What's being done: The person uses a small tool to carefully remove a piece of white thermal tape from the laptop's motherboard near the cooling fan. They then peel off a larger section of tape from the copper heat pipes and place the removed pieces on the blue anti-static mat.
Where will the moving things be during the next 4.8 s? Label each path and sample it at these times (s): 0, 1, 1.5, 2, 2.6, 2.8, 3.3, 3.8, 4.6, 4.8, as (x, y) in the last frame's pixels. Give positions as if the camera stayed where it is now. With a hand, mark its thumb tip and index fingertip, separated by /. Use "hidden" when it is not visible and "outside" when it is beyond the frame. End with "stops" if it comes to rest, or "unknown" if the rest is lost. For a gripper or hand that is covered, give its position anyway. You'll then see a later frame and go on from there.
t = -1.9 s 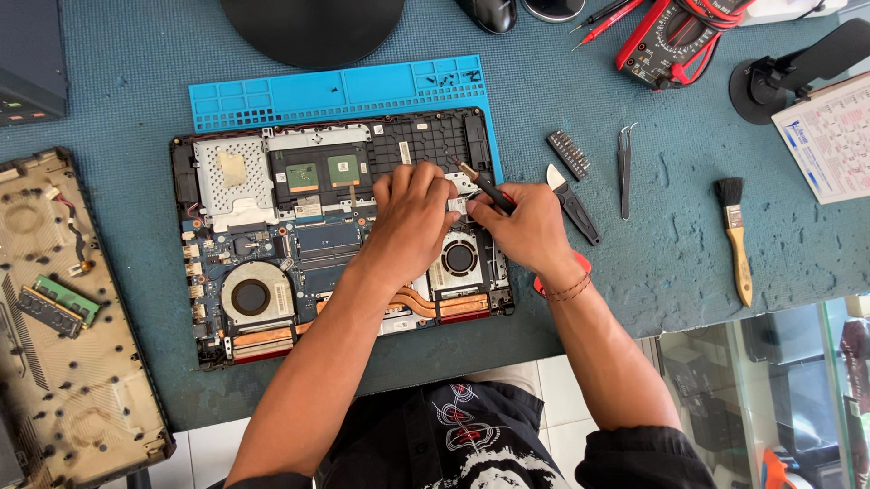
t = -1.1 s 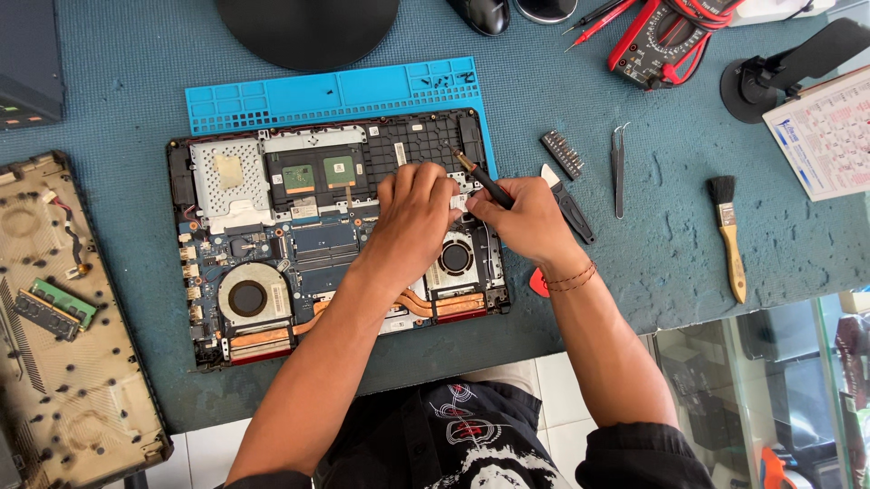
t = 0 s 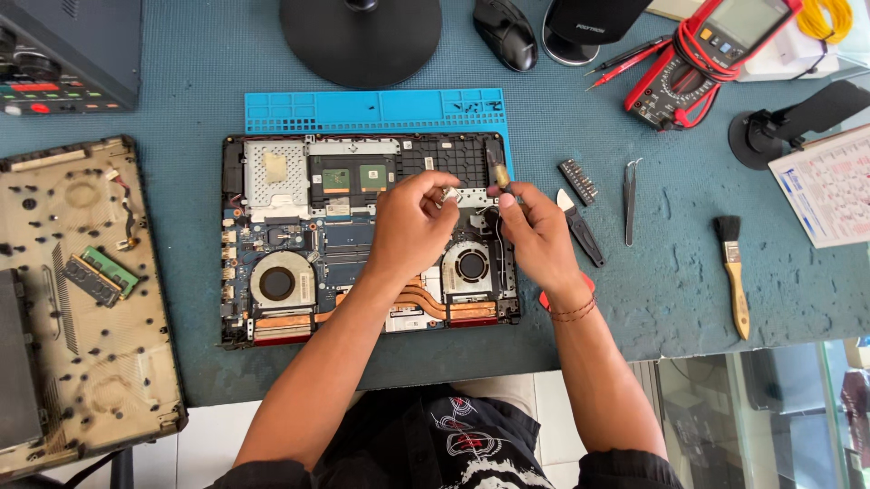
small white-labelled wireless card: (447, 194) (316, 218) (334, 229) (312, 178) (296, 88) (299, 94) stops
black precision screwdriver with brass collar: (510, 194) hidden hidden hidden (317, 89) (311, 94) (307, 101) (320, 88) (312, 88) (320, 82)
left hand: (452, 204)/(457, 184) (315, 232)/(297, 216) (335, 244)/(323, 227) (316, 196)/(300, 170) (296, 101)/(292, 80) (302, 106)/(299, 86) (298, 109)/(297, 88) (284, 98)/(284, 81) (278, 96)/(280, 87) (265, 89)/(266, 74)
right hand: (507, 197)/(489, 196) (356, 243)/(347, 241) (349, 247)/(349, 248) (335, 197)/(329, 199) (306, 101)/(308, 98) (310, 106)/(304, 98) (303, 108)/(307, 105) (318, 93)/(324, 96) (311, 97)/(310, 100) (319, 88)/(313, 87)

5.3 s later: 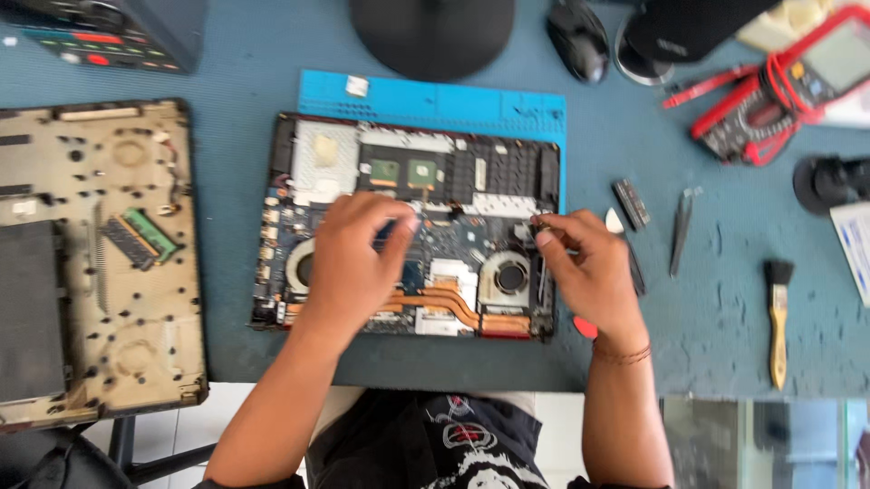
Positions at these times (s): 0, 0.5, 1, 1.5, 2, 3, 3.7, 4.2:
black precision screwdriver with brass collar: (544, 228) (598, 293) (589, 286) (598, 281) (597, 283) (600, 302) stops
left hand: (410, 221)/(413, 218) (539, 334)/(530, 314) (541, 338)/(526, 303) (543, 338)/(528, 289) (541, 331)/(520, 276) stops
right hand: (546, 235)/(541, 220) (585, 288)/(603, 274) (575, 282)/(591, 267) (578, 278)/(583, 269) (578, 277)/(582, 268) (586, 263)/(580, 256) (563, 224)/(563, 216) (562, 226)/(563, 219)

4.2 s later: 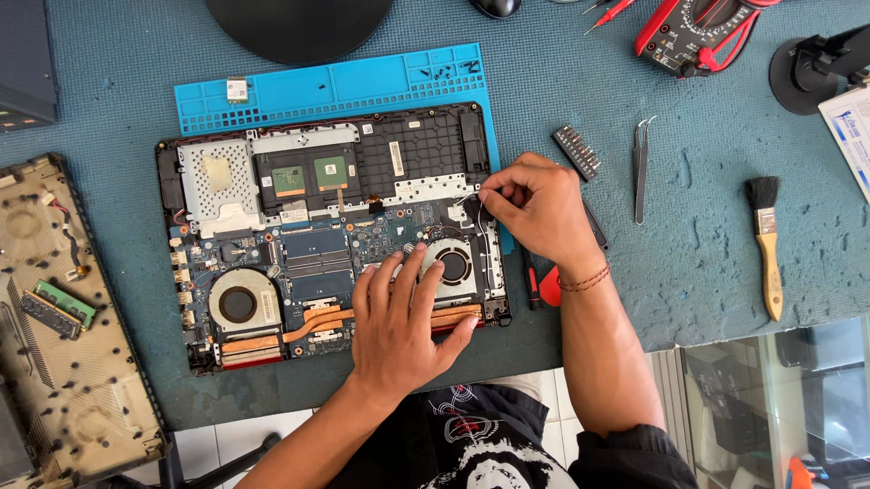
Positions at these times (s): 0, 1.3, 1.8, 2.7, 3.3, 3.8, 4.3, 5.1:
black precision screwdriver with brass collar: (529, 269) (529, 269) (529, 269) (522, 247) (539, 249) (519, 271) (508, 282) (509, 283)
left hand: (474, 314)/(441, 264) (474, 316)/(441, 266) (466, 316)/(430, 265) (362, 333)/(344, 313) (342, 348)/(338, 336) (335, 349)/(332, 341) (431, 339)/(413, 317) (434, 337)/(413, 314)
right hand: (486, 194)/(485, 185) (476, 198)/(482, 194) (476, 197)/(481, 190) (509, 255)/(513, 246) (544, 245)/(536, 235) (492, 276)/(496, 253) (472, 300)/(489, 272) (472, 301)/(485, 272)

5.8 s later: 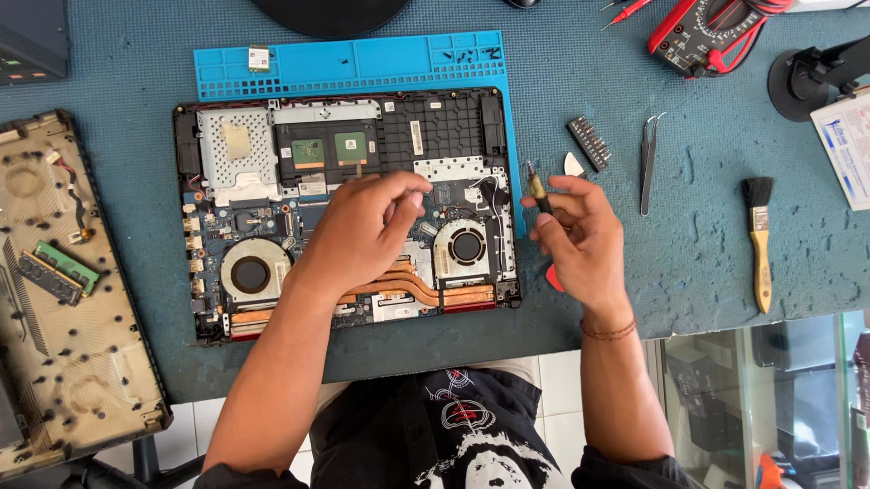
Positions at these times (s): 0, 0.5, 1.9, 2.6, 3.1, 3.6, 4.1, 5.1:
black precision screwdriver with brass collar: (544, 204) (536, 205) (548, 195) (543, 190) (520, 196) (516, 196) (518, 199) (507, 207)
left hand: (413, 198)/(431, 192) (412, 210)/(429, 205) (404, 200)/(421, 186) (487, 216)/(495, 209) (469, 199)/(489, 197) (466, 204)/(496, 206) (461, 205)/(502, 201) (464, 208)/(496, 216)
right hand: (545, 220)/(553, 182) (537, 218)/(545, 192) (550, 206)/(558, 177) (550, 177)/(592, 157) (518, 194)/(542, 146) (512, 196)/(527, 153) (512, 203)/(523, 161) (498, 209)/(495, 181)

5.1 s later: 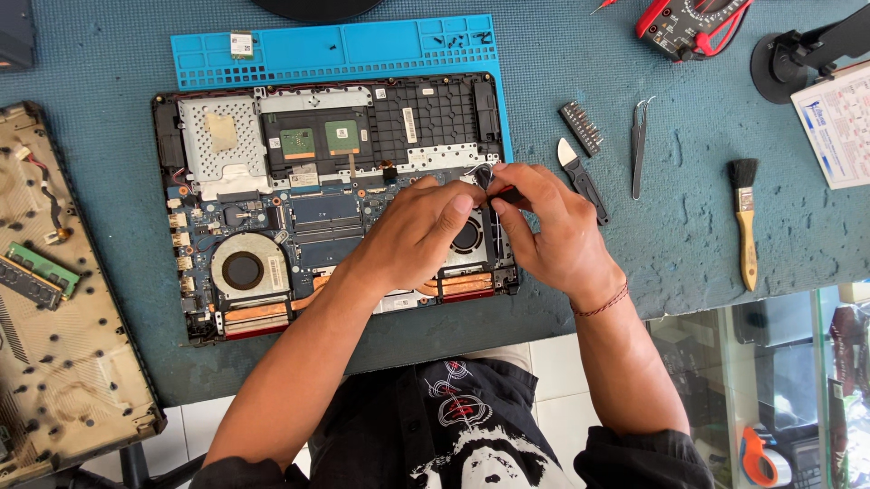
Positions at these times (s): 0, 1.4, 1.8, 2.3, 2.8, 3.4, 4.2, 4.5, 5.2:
left hand: (464, 195)/(494, 203) (460, 220)/(471, 201) (462, 238)/(465, 207) (462, 239)/(465, 205) stops
right hand: (497, 195)/(495, 167) (501, 192)/(501, 151) (509, 188)/(508, 146) (493, 194)/(496, 154) (509, 186)/(509, 142) (504, 186)/(505, 143) (497, 193)/(489, 155) (493, 192)/(486, 154) (497, 192)/(494, 152)

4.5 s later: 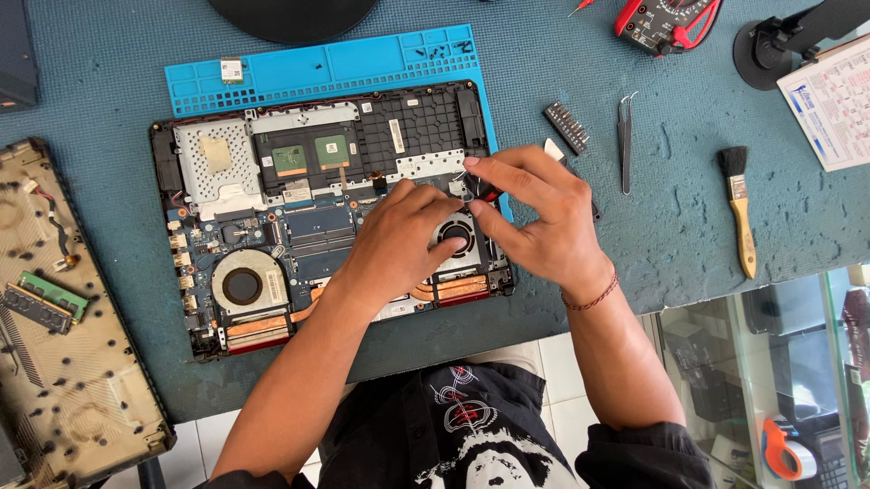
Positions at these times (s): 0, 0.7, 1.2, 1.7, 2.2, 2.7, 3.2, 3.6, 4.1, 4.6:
black precision screwdriver with brass collar: (485, 194) (487, 193) (488, 191) (490, 184) (490, 180) (494, 176) (493, 179) (496, 177) stops
right hand: (476, 195)/(466, 159) (480, 194)/(474, 156) (497, 194)/(476, 145) (477, 192)/(482, 147) (496, 187)/(493, 136) (487, 186)/(489, 138) (486, 184)/(495, 140) (490, 184)/(497, 138) (487, 186)/(499, 136) (494, 180)/(512, 130)

